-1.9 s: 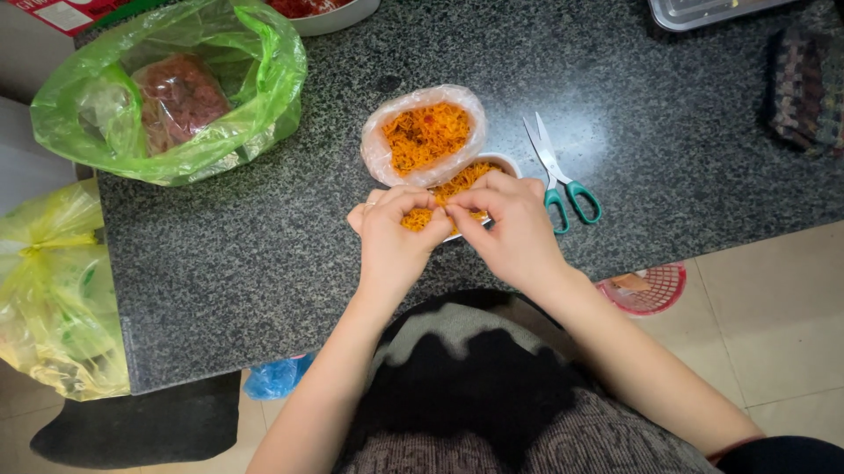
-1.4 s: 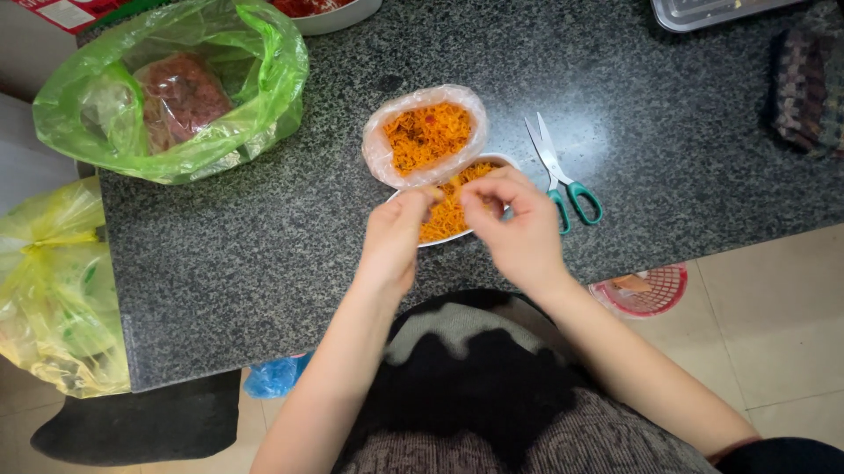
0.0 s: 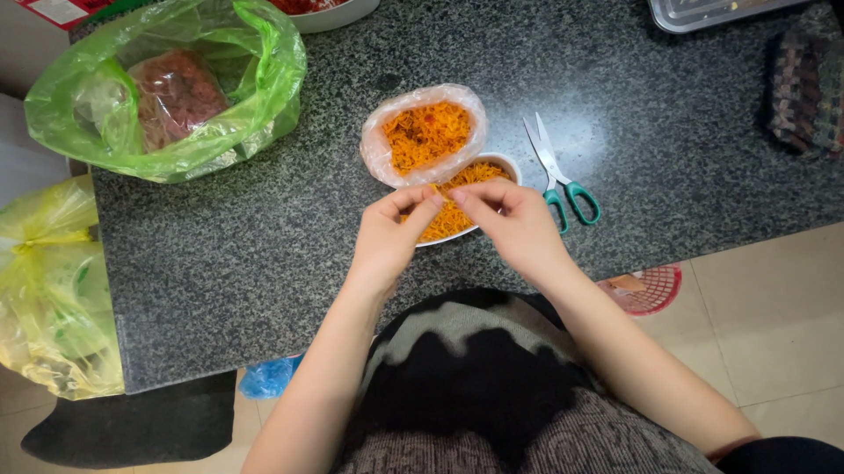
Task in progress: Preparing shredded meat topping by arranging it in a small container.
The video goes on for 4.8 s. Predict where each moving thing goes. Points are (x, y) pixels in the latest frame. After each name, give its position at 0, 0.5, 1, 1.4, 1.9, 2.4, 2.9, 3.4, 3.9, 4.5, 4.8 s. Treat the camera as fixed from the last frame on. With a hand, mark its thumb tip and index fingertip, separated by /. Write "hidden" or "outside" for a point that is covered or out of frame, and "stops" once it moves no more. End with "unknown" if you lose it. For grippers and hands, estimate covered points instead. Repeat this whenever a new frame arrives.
right hand: (456, 200)/(452, 197) (452, 208)/(450, 203) (451, 209)/(446, 206) (457, 207)/(453, 200) (471, 190)/(471, 184) (454, 207)/(451, 198) (452, 204)/(452, 200) (460, 196)/(460, 191) (453, 204)/(453, 196) (453, 204)/(457, 197) (463, 198)/(475, 192)

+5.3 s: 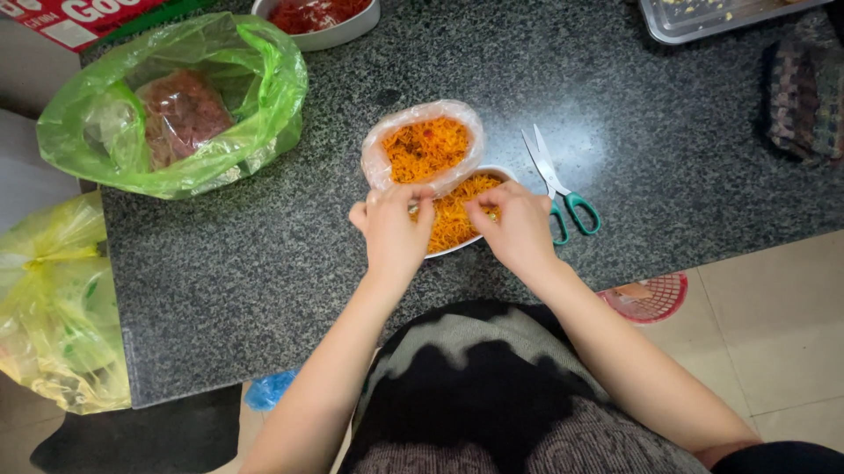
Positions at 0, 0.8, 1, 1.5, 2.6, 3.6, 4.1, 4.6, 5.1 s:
teal-handled scissors: (557, 188) (555, 190) (556, 193) (548, 200) (460, 263) (530, 244) (565, 191) (572, 189) (572, 189)
left hand: (430, 201)/(431, 199) (432, 134)/(423, 140) (428, 130)/(420, 144) (432, 123)/(424, 133) (429, 216)/(421, 229) (420, 215)/(418, 222) (442, 161)/(438, 155) (449, 150)/(437, 147) (431, 168)/(429, 166)
right hand: (470, 206)/(476, 208) (554, 229)/(565, 208) (568, 226)/(571, 200) (555, 233)/(562, 208) (453, 291)/(462, 256) (508, 250)/(529, 220) (555, 225)/(568, 212) (504, 188)/(502, 176) (461, 154)/(464, 138)

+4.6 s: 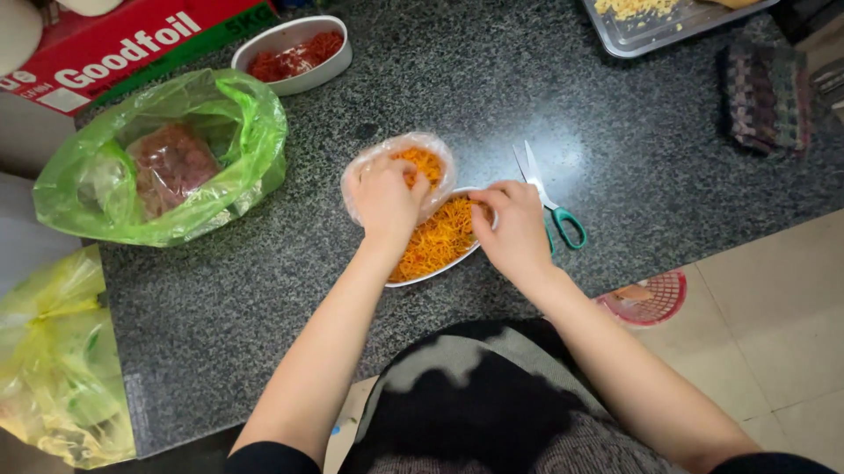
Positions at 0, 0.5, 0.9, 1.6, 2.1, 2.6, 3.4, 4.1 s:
orange shredded meat strip: hidden hidden hidden (410, 223) (417, 242) (405, 260) (413, 253) hidden
left hand: (422, 178)/(411, 175) (405, 197)/(403, 195) (393, 205)/(391, 200) (406, 234)/(404, 223) (413, 255)/(412, 251) (403, 267)/(399, 263) (407, 259)/(409, 256) (402, 192)/(402, 194)
right hand: (475, 210)/(472, 199) (431, 182)/(433, 166) (435, 176)/(438, 174) (420, 229)/(422, 218) (433, 228)/(434, 223) (438, 225)/(444, 234) (420, 260)/(418, 254) (459, 231)/(455, 230)

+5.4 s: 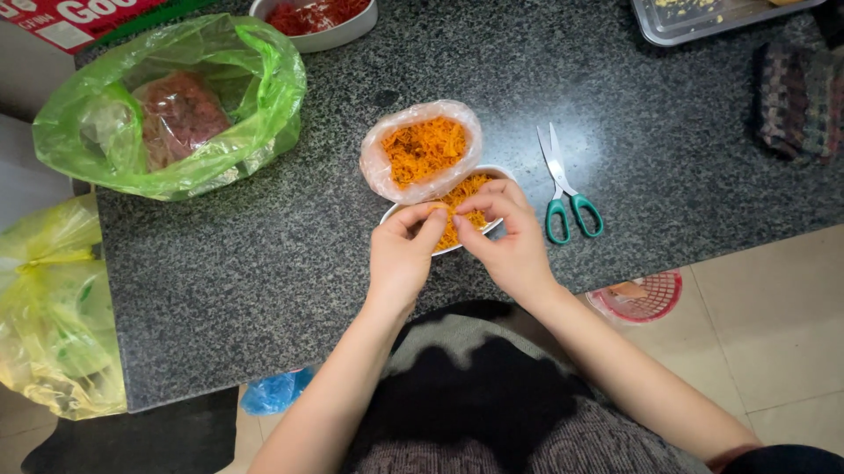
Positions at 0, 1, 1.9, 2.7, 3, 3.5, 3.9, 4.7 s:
left hand: (444, 213)/(445, 205) (442, 221)/(438, 216) (442, 226)/(441, 220) (441, 225)/(437, 223) (443, 227)/(437, 227) (443, 233)/(436, 234) (440, 236)/(436, 235) (436, 227)/(421, 232)
right hand: (452, 218)/(456, 209) (446, 216)/(447, 207) (454, 221)/(450, 217) (449, 222)/(448, 221) (449, 223)/(445, 228) (445, 230)/(448, 236) (450, 235)/(447, 230) (465, 218)/(467, 209)

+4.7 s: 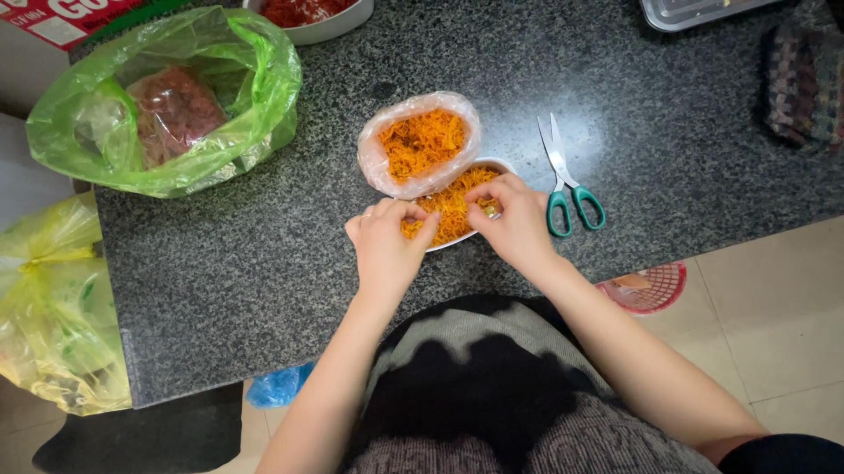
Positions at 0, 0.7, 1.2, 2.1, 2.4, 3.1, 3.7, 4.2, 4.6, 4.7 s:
long orange shredded meat strip: hidden hidden (457, 157) (418, 195) (437, 191) (433, 204) (420, 197) (434, 197) (428, 207) (426, 208)
left hand: (438, 219)/(423, 224) (433, 228)/(425, 217) (435, 215)/(435, 210) (424, 214)/(427, 211) (441, 210)/(439, 205) (443, 219)/(441, 220) (430, 213)/(434, 215) (442, 217)/(440, 211) (436, 223)/(442, 231) (437, 223)/(442, 232)
right hand: (469, 209)/(470, 200) (452, 158)/(466, 145) (455, 158)/(462, 157) (481, 191)/(482, 184) (455, 208)/(452, 202) (451, 213)/(453, 209) (481, 202)/(473, 197) (448, 216)/(446, 208) (441, 218)/(443, 222) (441, 217)/(443, 222)

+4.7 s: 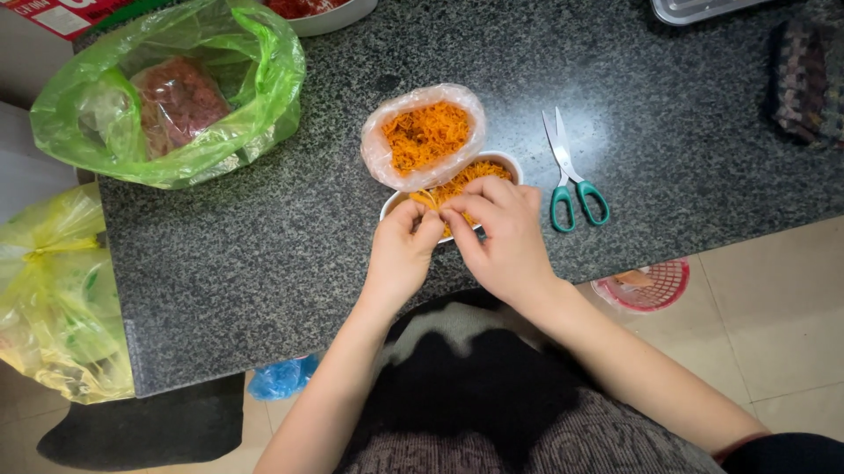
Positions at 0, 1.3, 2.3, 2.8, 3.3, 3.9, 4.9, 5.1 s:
left hand: (439, 216)/(444, 226) (435, 216)/(435, 220) (437, 219)/(435, 219) (444, 217)/(442, 214) stops
right hand: (443, 209)/(445, 214) (440, 211)/(435, 208) (452, 212)/(446, 206) (458, 205)/(454, 203) (464, 198)/(464, 190) (470, 195)/(468, 190) (449, 212)/(448, 204) (457, 205)/(455, 200)

